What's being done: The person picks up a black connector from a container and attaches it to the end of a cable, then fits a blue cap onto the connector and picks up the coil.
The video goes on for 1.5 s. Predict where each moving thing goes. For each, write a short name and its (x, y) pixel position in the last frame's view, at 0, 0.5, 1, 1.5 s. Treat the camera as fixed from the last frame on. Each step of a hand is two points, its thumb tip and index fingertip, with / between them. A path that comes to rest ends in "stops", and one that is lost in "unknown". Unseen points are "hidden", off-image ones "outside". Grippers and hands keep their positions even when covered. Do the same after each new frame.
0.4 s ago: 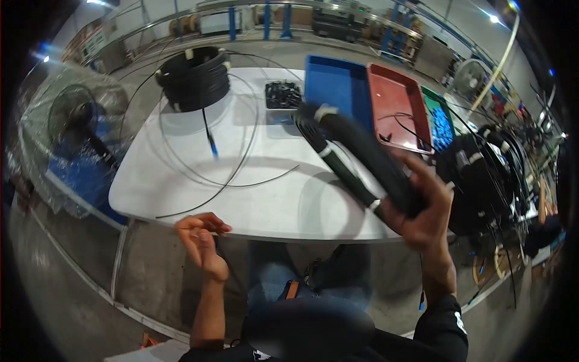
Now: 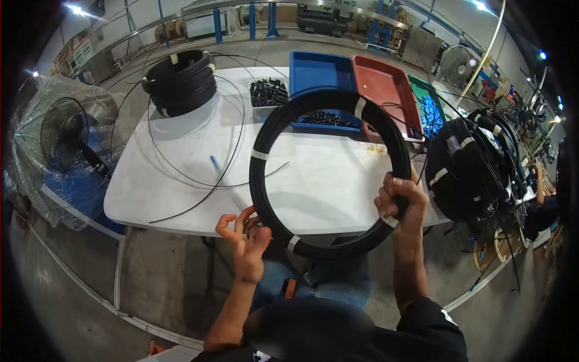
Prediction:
black cable coil with white tape bands: (329, 174) (337, 180) (319, 141) (287, 213)
left hand: (263, 229)/(236, 214) (290, 233)/(270, 213) (206, 276)/(177, 206) (213, 222)/(183, 219)
right hand: (395, 180)/(398, 167) (396, 188)/(398, 184) (351, 193)/(354, 130) (281, 280)/(262, 253)

